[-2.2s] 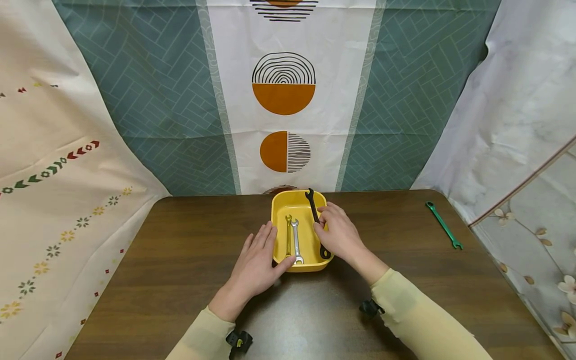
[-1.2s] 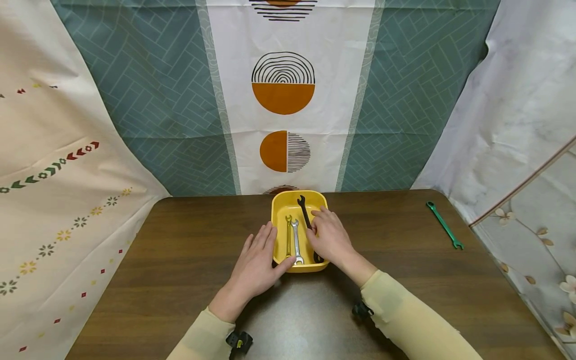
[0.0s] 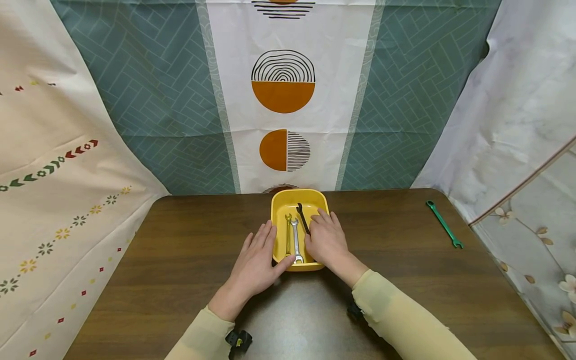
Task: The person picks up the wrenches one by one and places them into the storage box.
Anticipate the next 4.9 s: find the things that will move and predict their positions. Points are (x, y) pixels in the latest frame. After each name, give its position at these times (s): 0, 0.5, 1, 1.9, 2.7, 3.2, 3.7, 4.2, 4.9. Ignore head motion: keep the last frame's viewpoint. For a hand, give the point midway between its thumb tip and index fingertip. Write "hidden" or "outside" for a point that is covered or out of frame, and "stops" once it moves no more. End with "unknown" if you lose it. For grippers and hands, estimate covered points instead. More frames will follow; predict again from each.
right hand: (306, 233) (308, 234) (307, 236) (302, 224) (319, 219) (338, 217) (351, 216) (363, 216) (381, 216)

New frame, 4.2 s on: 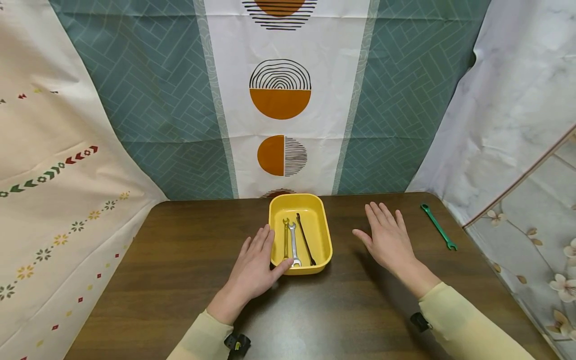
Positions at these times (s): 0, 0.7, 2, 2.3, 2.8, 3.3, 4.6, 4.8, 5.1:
green wrench: (438, 227) (438, 227) (438, 227) (438, 227) (438, 227) (438, 227) (434, 228) (428, 229) (425, 229)
right hand: (359, 219) (376, 218) (407, 217) (412, 219) (424, 225) (433, 229) (445, 238) (440, 241) (438, 238)

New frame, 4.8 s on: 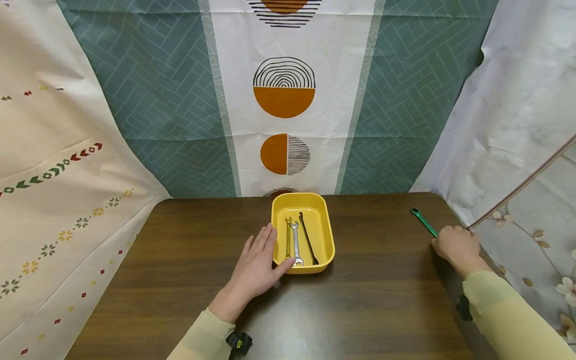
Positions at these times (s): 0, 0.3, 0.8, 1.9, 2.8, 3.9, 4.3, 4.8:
green wrench: (432, 230) (429, 229) (430, 230) (422, 230) (408, 233) (390, 229) (384, 227) (374, 226)
right hand: (444, 241) (442, 239) (439, 239) (430, 240) (409, 237) (392, 236) (387, 234) (377, 234)

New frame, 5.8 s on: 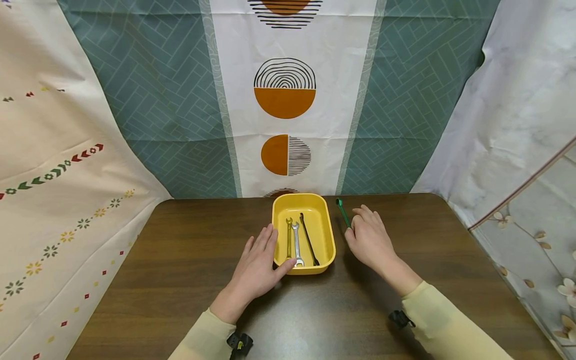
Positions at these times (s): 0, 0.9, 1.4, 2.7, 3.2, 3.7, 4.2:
green wrench: (348, 225) (328, 225) (318, 229) (309, 236) stops
right hand: (352, 233) (330, 234) (319, 236) (311, 238) stops

